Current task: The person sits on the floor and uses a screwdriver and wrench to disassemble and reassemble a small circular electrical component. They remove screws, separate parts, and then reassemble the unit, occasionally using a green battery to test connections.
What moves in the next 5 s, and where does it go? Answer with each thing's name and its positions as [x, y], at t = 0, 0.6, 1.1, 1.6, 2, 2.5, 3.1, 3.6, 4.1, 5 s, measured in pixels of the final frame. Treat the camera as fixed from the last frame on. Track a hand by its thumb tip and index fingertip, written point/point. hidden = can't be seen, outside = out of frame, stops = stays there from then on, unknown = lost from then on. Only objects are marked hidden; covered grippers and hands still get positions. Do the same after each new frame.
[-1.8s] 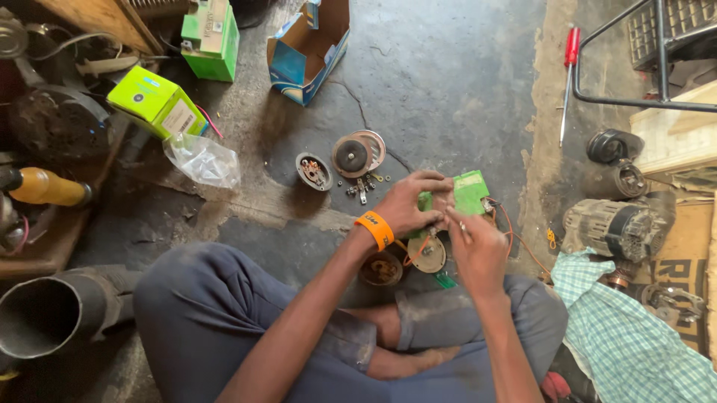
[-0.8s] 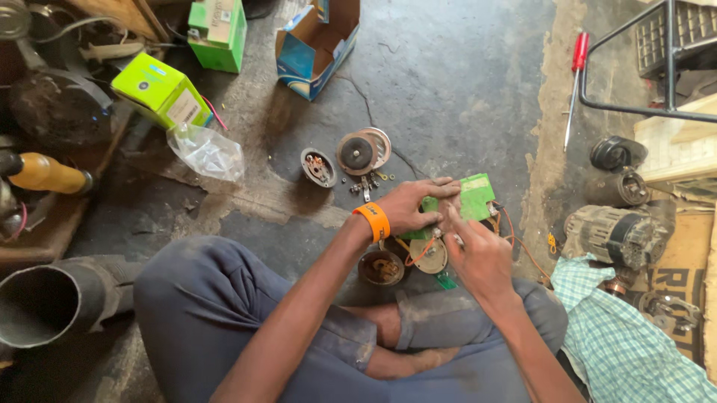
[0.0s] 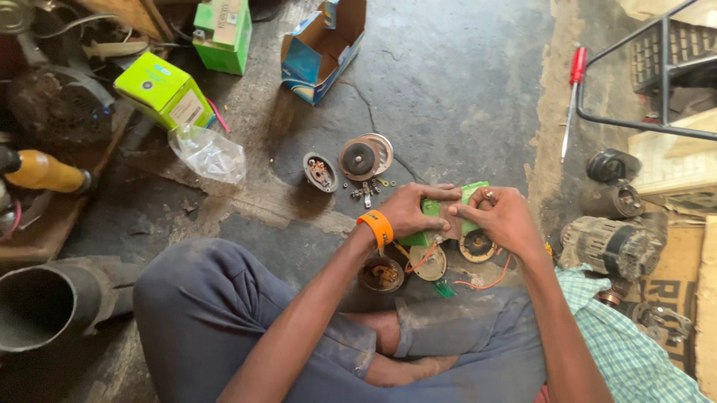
brown sandpaper strip: [450, 217] [449, 211] [450, 213] [449, 213] [450, 220] [451, 202] [451, 211] [456, 202] stops
small metal contact strip: [487, 197] [470, 234] [459, 251] [456, 258] [495, 258] [450, 287] [450, 222] hidden hidden hidden
left hand: [442, 228]/[457, 194] [441, 232]/[456, 193] [439, 236]/[459, 196] [437, 220]/[458, 194] [448, 208]/[454, 191] [441, 217]/[457, 230] [441, 214]/[439, 196] [448, 225]/[451, 205] [448, 224]/[451, 199] [449, 221]/[453, 195]
right hand: [454, 209]/[471, 216] [452, 223]/[454, 213] [451, 243]/[448, 220] [448, 247]/[444, 217] [475, 253]/[464, 248] [466, 262]/[456, 237] [465, 226]/[463, 212] [461, 251]/[451, 212] [471, 249]/[454, 211] [470, 243]/[462, 206]

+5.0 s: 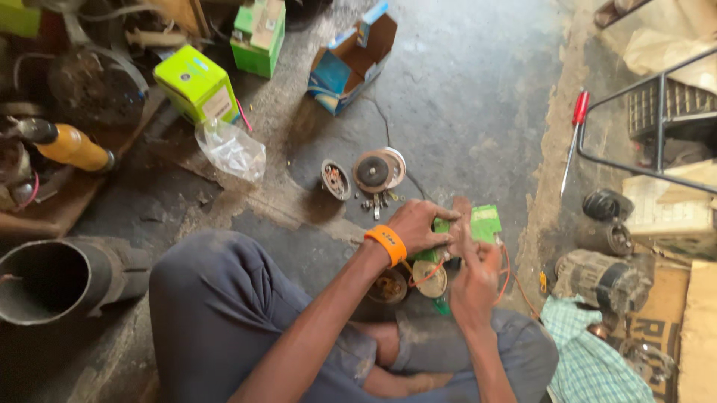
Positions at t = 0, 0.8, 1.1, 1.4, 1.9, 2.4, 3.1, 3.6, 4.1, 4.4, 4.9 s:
small metal contact strip: hidden [458, 235] [458, 234] [457, 231] [456, 230] hidden hidden [465, 243] [460, 251] [460, 251] [455, 239]
right hand: [469, 259]/[466, 223] [463, 234]/[461, 227] [461, 232]/[463, 224] [460, 231]/[462, 223] [458, 230]/[461, 225] [457, 231]/[462, 229] [460, 225]/[465, 225] [471, 246]/[465, 239] [464, 261]/[466, 247] [464, 257]/[463, 249] [461, 237]/[463, 233]

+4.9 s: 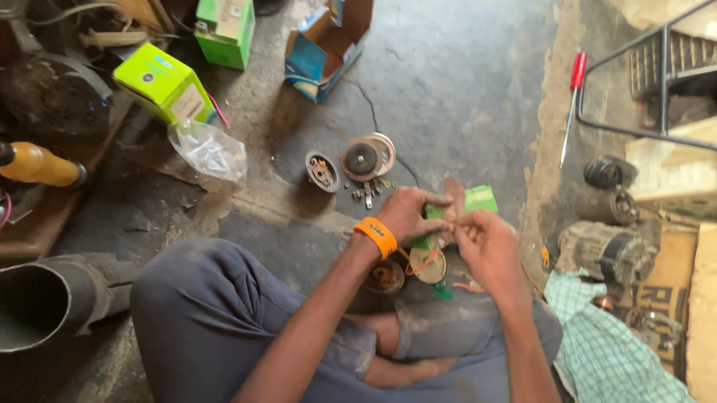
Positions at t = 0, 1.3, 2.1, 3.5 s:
small metal contact strip: [451, 225] hidden [450, 212] [452, 240]
right hand: [457, 222]/[459, 218] [457, 215]/[462, 213] [455, 218]/[458, 215] [457, 241]/[457, 232]

